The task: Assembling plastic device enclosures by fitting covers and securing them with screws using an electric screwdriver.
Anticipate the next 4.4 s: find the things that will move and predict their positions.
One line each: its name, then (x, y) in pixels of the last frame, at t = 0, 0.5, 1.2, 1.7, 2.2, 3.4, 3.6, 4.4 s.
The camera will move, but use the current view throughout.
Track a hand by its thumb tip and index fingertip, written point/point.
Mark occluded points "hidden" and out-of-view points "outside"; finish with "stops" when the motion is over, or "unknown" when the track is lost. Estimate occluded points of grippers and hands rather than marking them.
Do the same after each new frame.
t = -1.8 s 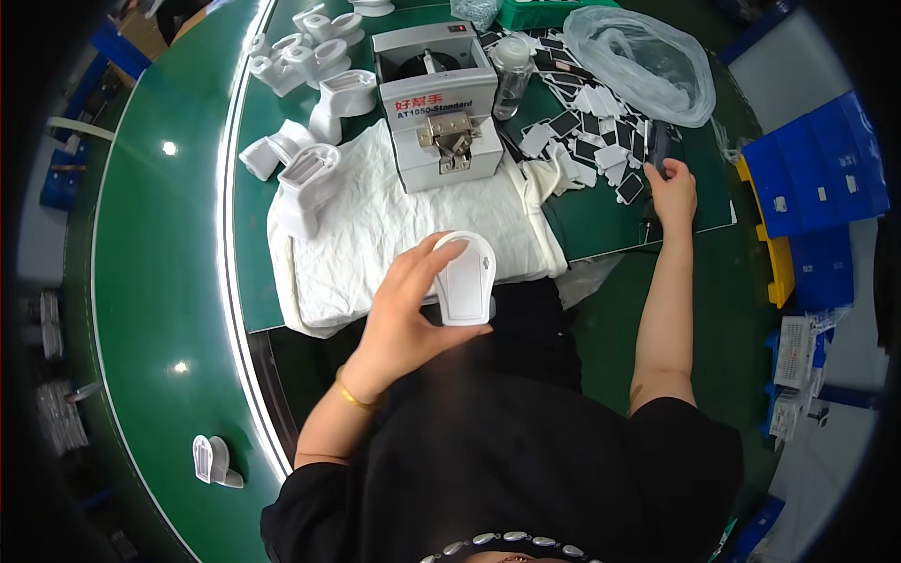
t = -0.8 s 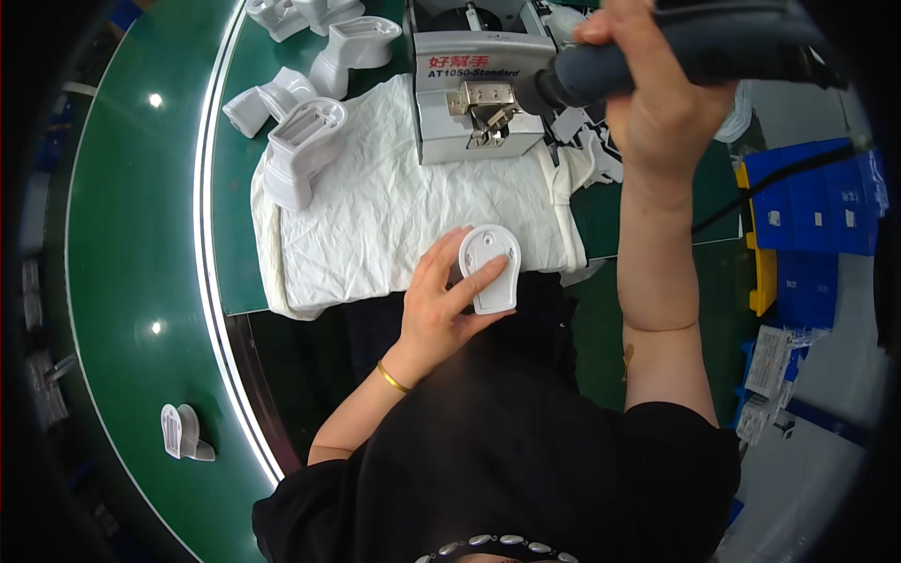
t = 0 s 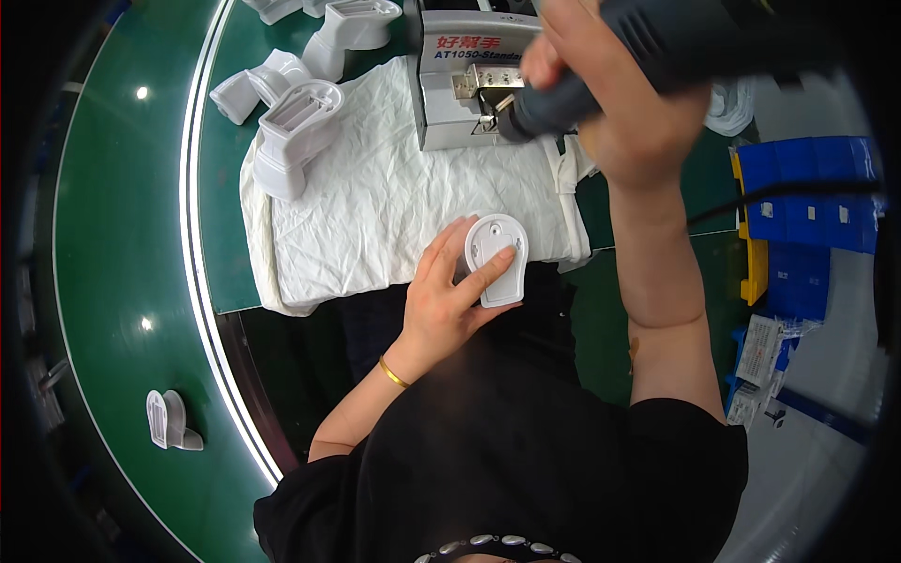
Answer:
dark electric screwdriver: (655, 59) (668, 235) (643, 233) (675, 199) (669, 150) (665, 98) (669, 92) (660, 121)
white toilet-shaped enclosure: (497, 259) (497, 258) (502, 261) (498, 254) (417, 207) outside outside hidden
left hand: (504, 298)/(514, 251) (505, 296)/(513, 249) (503, 302)/(513, 252) (504, 294)/(511, 248) (344, 213)/(357, 171) outside outside outside
right hand: (600, 53)/outside (585, 210)/(630, 83) (559, 218)/(605, 126) (587, 196)/(618, 107) (628, 124)/(644, 100) (629, 140)/(648, 122) (631, 137)/(643, 109) (645, 141)/(654, 108)

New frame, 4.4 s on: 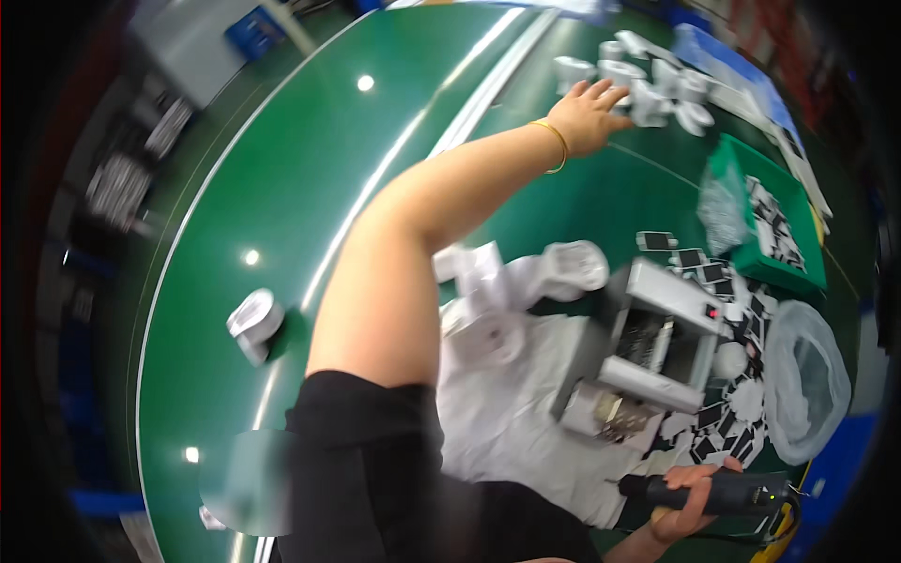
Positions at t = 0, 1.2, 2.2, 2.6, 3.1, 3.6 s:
dark electric screwdriver: (708, 491) (751, 470) (722, 512) stops
white toilet-shaped enclosure: (255, 322) (292, 340) (550, 549) (538, 554) (533, 557) outside
white battery cover: hidden (707, 459) (654, 502) (573, 533) (541, 519) (532, 526)
cluster of white toilet-shaped enclosures: (636, 84) (638, 108) hidden hidden hidden hidden
left hand: (602, 137)/(630, 124) (296, 349)/(290, 289) (541, 543)/(545, 449) (534, 550)/(540, 462) (535, 554)/(544, 470) (535, 540)/(552, 472)
right hand: (702, 481)/(733, 449) (757, 442)/(757, 441) (636, 520)/(649, 507) (577, 549)/(590, 537) (558, 528)/(566, 515) (542, 540)/(596, 492)

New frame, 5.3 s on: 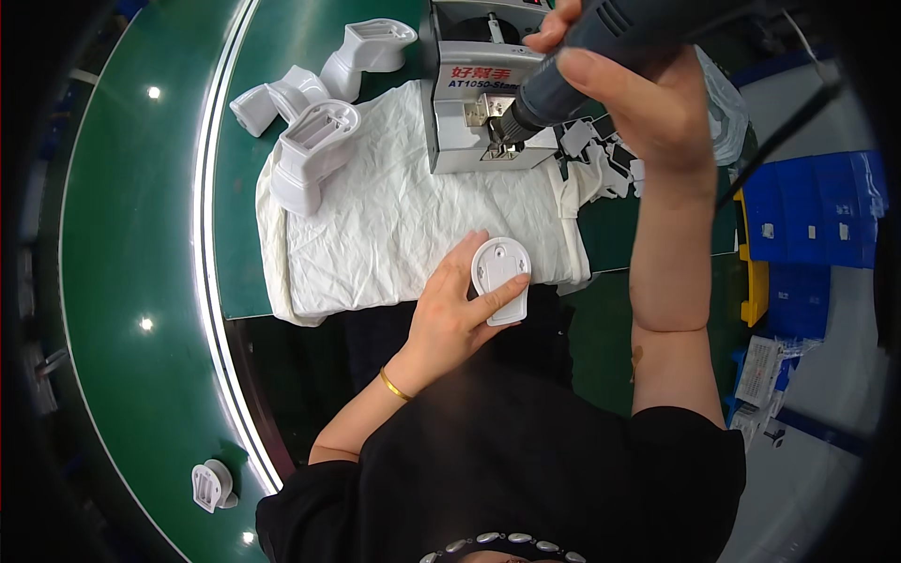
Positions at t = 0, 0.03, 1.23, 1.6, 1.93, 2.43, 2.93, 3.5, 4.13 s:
dark electric screwdriver: (605, 49) (604, 48) (637, 253) (610, 250) (632, 229) (641, 226) (697, 208) (676, 195) (680, 181)
white toilet-shaped enclosure: (501, 279) (501, 279) (501, 279) (505, 280) (501, 279) (501, 279) (500, 278) (493, 275) (257, 22)
left hand: (503, 318)/(526, 279) (503, 318)/(526, 279) (504, 320)/(528, 277) (505, 319)/(529, 275) (505, 320)/(527, 276) (507, 317)/(528, 274) (503, 315)/(524, 275) (482, 324)/(517, 306) (263, 53)/(252, 42)
right hand: (565, 39)/outside (559, 38)/outside (569, 257)/(614, 151) (559, 248)/(602, 156) (536, 242)/(569, 139) (549, 217)/(575, 137) (683, 172)/(697, 128) (632, 175)/(651, 143) (621, 171)/(644, 138)

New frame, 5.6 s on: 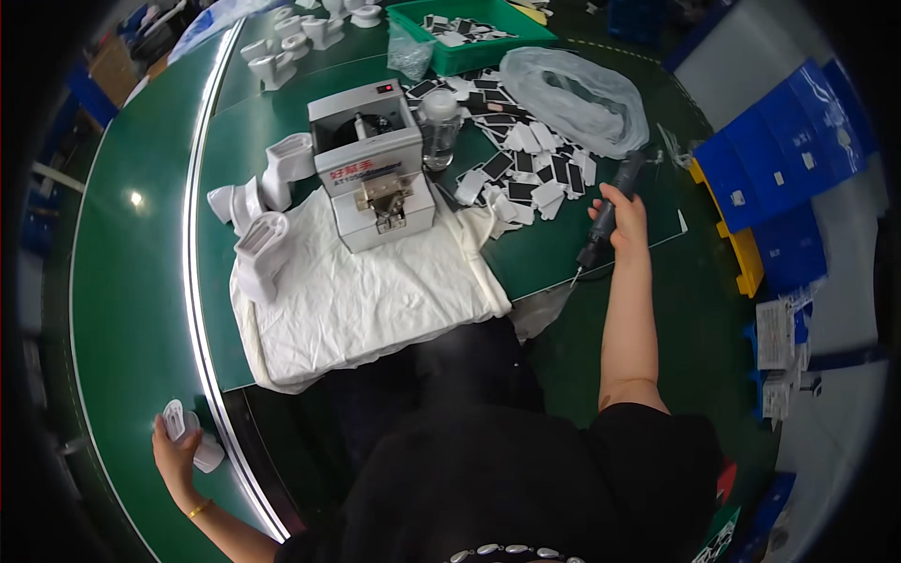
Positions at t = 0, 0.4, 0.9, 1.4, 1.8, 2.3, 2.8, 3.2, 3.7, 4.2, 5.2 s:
dark electric screwdriver: (610, 211) (593, 200) stops
white toilet-shaped enclosure: (187, 432) (188, 401) (384, 320) (406, 315) (407, 321) (374, 323) (435, 291) (482, 235) (460, 289) (437, 313) (452, 298)
white battery cover: hidden hidden (548, 192) (544, 183) (418, 319) (461, 296) hidden hidden hidden hidden hidden
left hand: (189, 437)/(157, 413) (199, 393)/(155, 369) (426, 351)/(327, 279) (454, 352)/(355, 273) (453, 355)/(358, 275) (440, 357)/(331, 282) (471, 338)/(374, 275) (452, 328)/(384, 272) (481, 369)/(367, 265) (455, 360)/(365, 266) (399, 314)/(389, 264)
right hand: (602, 182)/(608, 185) (593, 170)/(600, 173) (565, 186)/(577, 186) (536, 188)/(549, 169) (440, 300)/(424, 269) (479, 270)/(461, 268) (480, 281)/(467, 269) (484, 274)/(502, 227) (508, 253)/(449, 263) (501, 290)/(425, 290) (501, 286)/(446, 266)

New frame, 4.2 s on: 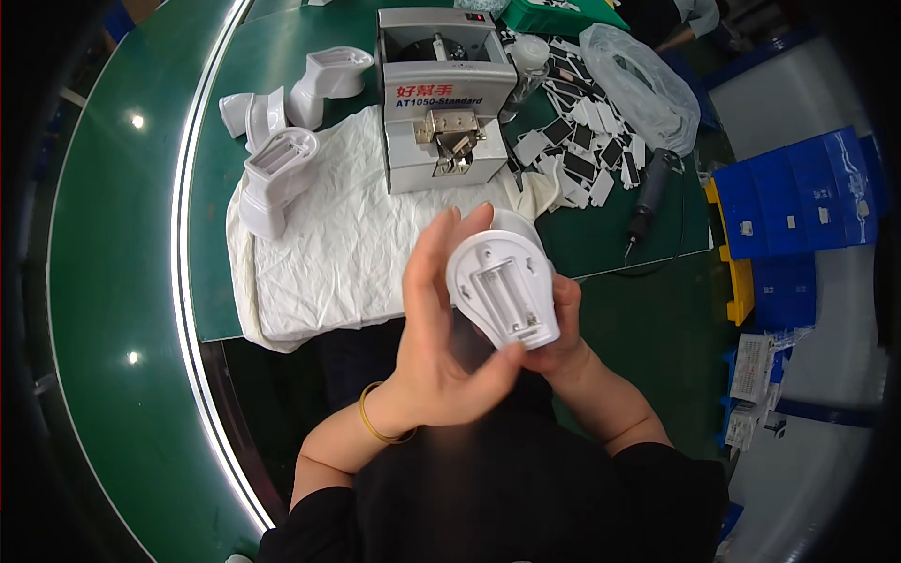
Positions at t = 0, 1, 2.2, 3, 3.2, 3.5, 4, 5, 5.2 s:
dark electric screwdriver: (649, 197) (649, 197) (649, 197) (649, 197) (649, 197) (649, 197) (658, 193) (495, 35) (514, 85)
white toilet-shaped enclosure: (503, 284) (517, 267) (474, 306) (482, 298) (486, 299) (479, 301) (457, 293) stops
white battery cover: hidden hidden (485, 317) (484, 326) (488, 329) (481, 311) (460, 301) stops
left hand: (517, 344)/(440, 209) (465, 278)/(463, 214) (499, 345)/(444, 248) (475, 326)/(428, 226) (484, 333)/(435, 231) (502, 354)/(448, 241) (471, 336)/(442, 248) (474, 332)/(481, 280) (473, 332)/(482, 282)
right hand: (572, 272)/(483, 253) (574, 267)/(506, 230) (495, 306)/(496, 275) (489, 312)/(504, 224) (491, 313)/(512, 222) (580, 228)/(590, 179) (647, 180)/(644, 178) (472, 32)/outside (528, 72)/(537, 11)

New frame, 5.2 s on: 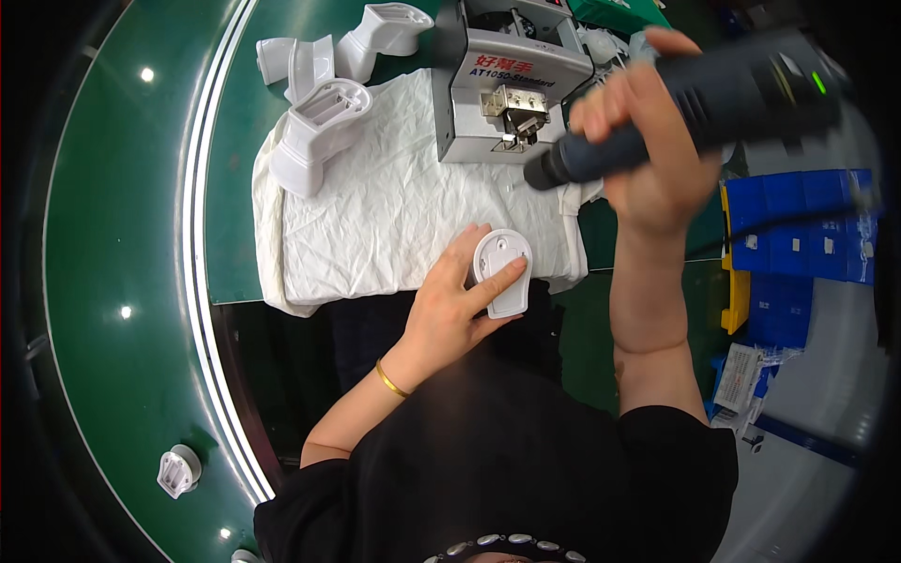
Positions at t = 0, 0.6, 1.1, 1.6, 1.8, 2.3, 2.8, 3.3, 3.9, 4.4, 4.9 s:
dark electric screwdriver: (683, 115) (579, 260) (532, 253) (715, 195) (687, 203) (671, 200) (689, 206) stops
white toilet-shaped enclosure: (501, 272) (503, 272) (506, 273) (503, 268) (505, 257) (324, 64) outside outside outside hidden hidden
white toilet-shaped enclosure: (179, 470) (179, 470) (179, 470) (179, 470) (179, 470) (179, 470) (179, 470) (179, 470) (169, 330) (491, 269) (508, 266)
white battery cover: hidden hidden hidden hidden hidden hidden hidden hidden (588, 163) (620, 176) (549, 273)
left hand: (505, 312)/(527, 264) (508, 314)/(524, 264) (509, 311)/(525, 263) (489, 304)/(522, 257) (489, 302)/(541, 273) (329, 110)/(287, 72) (284, 11)/(257, 4) (142, 369)/(105, 316) (204, 337)/(150, 292) (505, 290)/(437, 187) (516, 286)/(456, 193)
right hand: (642, 83)/(650, 23) (596, 224)/(634, 138) (574, 236)/(618, 162) (698, 141)/(699, 132) (676, 169)/(682, 170) (667, 174)/(678, 175) (714, 200)/(726, 193) (670, 168)/(677, 154) (586, 172)/(599, 150) (620, 168)/(631, 159) (571, 253)/(578, 212)

